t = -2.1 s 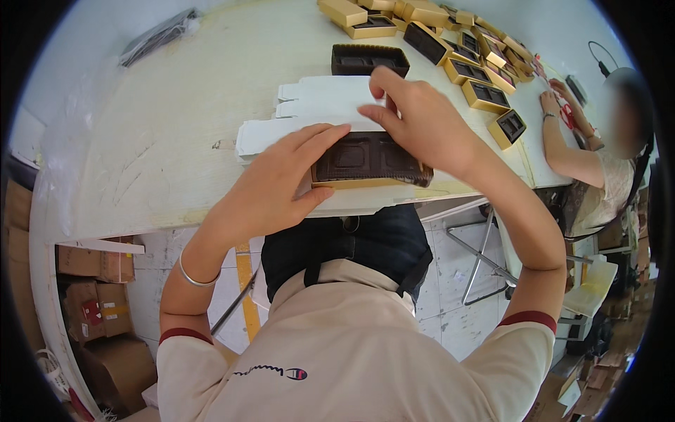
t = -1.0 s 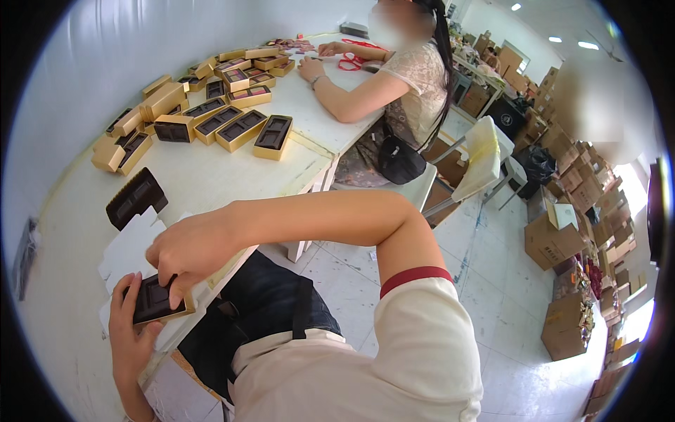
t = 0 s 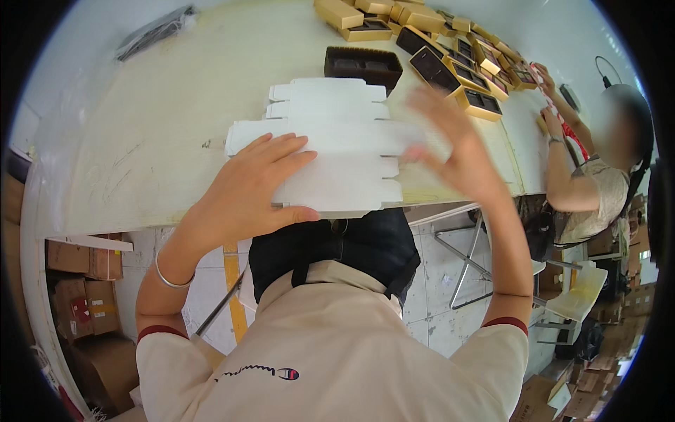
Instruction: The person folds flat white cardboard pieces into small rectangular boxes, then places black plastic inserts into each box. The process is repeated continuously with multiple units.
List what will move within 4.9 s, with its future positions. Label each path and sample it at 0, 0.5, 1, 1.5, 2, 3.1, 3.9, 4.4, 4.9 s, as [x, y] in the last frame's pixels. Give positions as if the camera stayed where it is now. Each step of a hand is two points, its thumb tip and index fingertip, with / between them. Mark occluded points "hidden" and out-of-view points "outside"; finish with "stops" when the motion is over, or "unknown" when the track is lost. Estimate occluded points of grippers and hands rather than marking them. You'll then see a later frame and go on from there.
gold and white cardboard box: [332, 148] [335, 146] [332, 142] [337, 127] [309, 135] [330, 143] [329, 149] [337, 145] [329, 154]
left hand: [304, 215]/[308, 156] [307, 166]/[303, 159] [309, 175]/[309, 163] [314, 131]/[311, 108] [282, 136]/[304, 56] [320, 182]/[318, 173] [306, 161]/[323, 148] [338, 193]/[347, 173] [339, 190]/[326, 192]
right hand: [408, 151]/[410, 105] [370, 158]/[373, 154] [367, 180]/[358, 163] [361, 121]/[351, 110] [394, 191]/[382, 143] [363, 171]/[357, 166] [347, 208]/[349, 191] [348, 189]/[353, 162] [360, 224]/[348, 200]

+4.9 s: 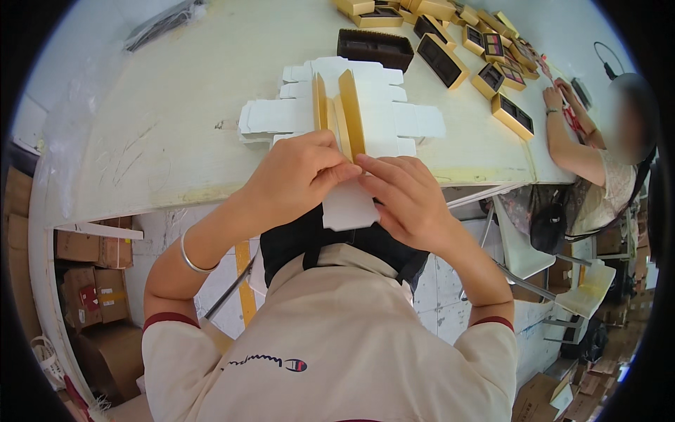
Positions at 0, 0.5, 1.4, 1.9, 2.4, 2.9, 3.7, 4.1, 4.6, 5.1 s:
gold and white cardboard box: [342, 132] [337, 124] [342, 122] [348, 145] [341, 136] [343, 134] [332, 129] [342, 120] [340, 120] [333, 133]
black plastic insert: hidden hidden hidden hidden hidden hidden hidden [375, 46] [376, 45] [399, 133]
left hand: [352, 167]/[339, 169] [344, 144]/[332, 129] [332, 166]/[343, 140] [321, 201]/[325, 178] [346, 185]/[343, 176] [343, 165]/[348, 139] [343, 212]/[347, 172] [307, 150]/[327, 87] [308, 149]/[312, 90] [329, 164]/[333, 82]
right hand: [373, 203]/[362, 176] [357, 158]/[358, 141] [364, 166]/[360, 146] [388, 188]/[378, 168] [381, 200]/[363, 157] [359, 170]/[373, 141] [374, 174]/[368, 171] [412, 62]/[396, 49] [395, 50]/[405, 48] [414, 97]/[404, 109]

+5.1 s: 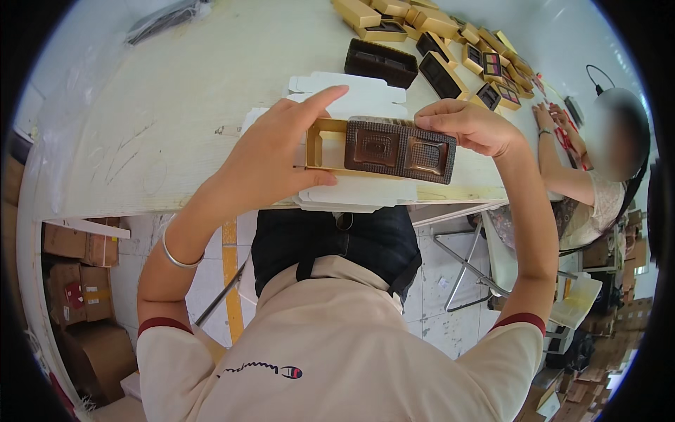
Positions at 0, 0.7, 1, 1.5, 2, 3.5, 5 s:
gold and white cardboard box: [337, 148] [361, 174] [354, 175] [351, 179] [368, 152] [450, 92] [450, 92]
black plastic insert: [401, 151] [367, 154] [357, 160] [355, 165] [374, 140] [454, 87] [454, 87]
gold and white cardboard box: hidden hidden hidden hidden [346, 170] [354, 132] [383, 124]
left hand: [332, 178]/[342, 97] [323, 183]/[347, 118] [338, 190]/[360, 114] [330, 183]/[360, 120] [324, 167]/[322, 72] [325, 136]/[325, 135] [321, 162]/[338, 133]
right hand: [419, 116]/[406, 127] [419, 186]/[404, 153] [394, 187]/[384, 160] [391, 189]/[379, 155] [398, 195]/[400, 158] [384, 147]/[384, 142] [362, 153]/[369, 142]

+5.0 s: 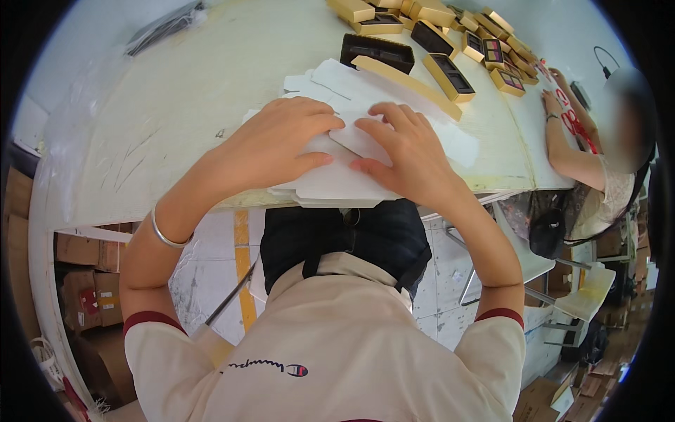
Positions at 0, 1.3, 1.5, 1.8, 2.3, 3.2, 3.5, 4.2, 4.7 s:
gold and white cardboard box: [380, 116] [349, 118] [343, 120] [346, 122] [334, 154] [331, 145] [337, 149] [337, 144] [351, 140]
left hand: [321, 158]/[337, 127] [329, 131]/[323, 129] [328, 75]/[318, 64] [328, 104]/[325, 99] [300, 179]/[321, 161] [339, 192]/[328, 186] [340, 187]/[333, 187] [336, 192]/[335, 184] [330, 193]/[323, 174]
right hand: [361, 147]/[368, 135] [379, 126]/[369, 124] [376, 131]/[362, 125] [366, 147]/[359, 142] [371, 192]/[366, 175] [370, 211]/[341, 159] [363, 215]/[358, 181] [355, 192]/[351, 183] [364, 205]/[350, 177]

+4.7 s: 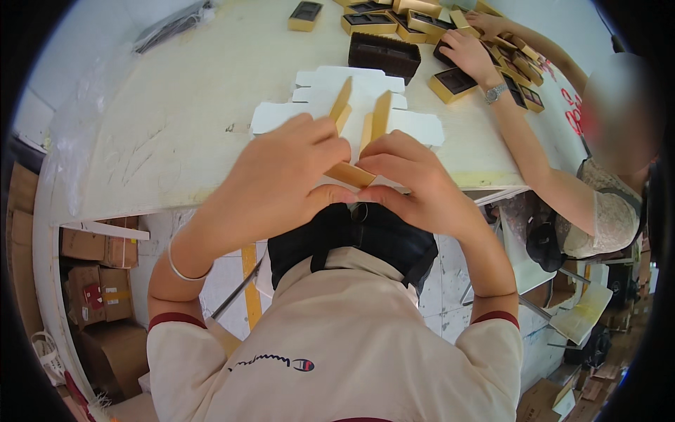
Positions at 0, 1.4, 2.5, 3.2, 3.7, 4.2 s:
gold and white cardboard box: [356, 137] [346, 137] [332, 122] [341, 137] stops
black plastic insert: hidden hidden hidden [375, 55] [375, 59] [387, 42]
left hand: [336, 189]/[329, 170] [353, 184]/[348, 177] [346, 170]/[336, 166] [348, 180]/[335, 147] [321, 164]/[311, 114] [326, 170]/[303, 92]
right hand: [369, 201]/[356, 173] [376, 199]/[367, 155] [361, 169]/[352, 158] [370, 116]/[355, 99] [397, 70]/[395, 62] [421, 23]/[388, 30]

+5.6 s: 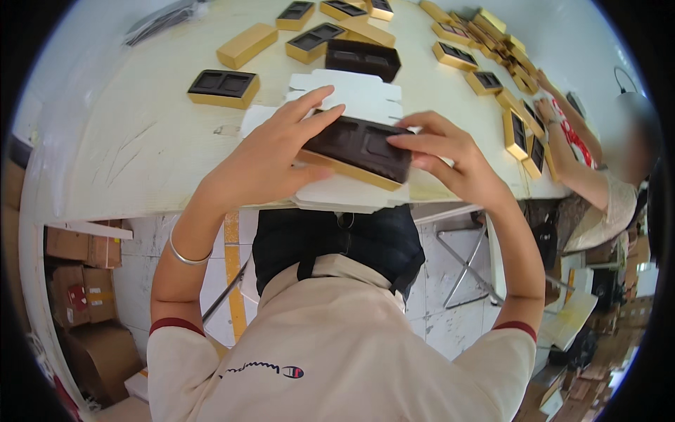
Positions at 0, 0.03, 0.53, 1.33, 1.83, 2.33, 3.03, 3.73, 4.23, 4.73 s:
gold and white cardboard box: [350, 167] [350, 165] [354, 158] [377, 133] [460, 83] stops
black plastic insert: [356, 146] [358, 144] [357, 144] [386, 121] [465, 77] stops
gold and white cardboard box blank: hidden hidden hidden [351, 152] [346, 150] [349, 141] [344, 127] [338, 131] stops
left hand: [315, 170]/[340, 107] [326, 177]/[345, 110] [352, 176]/[355, 107] [326, 159]/[320, 87] [309, 203]/[304, 170] [324, 154]/[322, 151] [317, 135]/[310, 132] [313, 126]/[311, 104] [342, 180]/[335, 148] [324, 169]/[320, 159]
right hand: [408, 172]/[393, 142] [406, 171]/[391, 143] [404, 153]/[382, 142] [412, 167]/[422, 117] [382, 212]/[387, 172] [387, 162]/[388, 156] [374, 135]/[372, 135] [391, 218]/[384, 179] [369, 150]/[367, 144] [370, 161]/[360, 147]

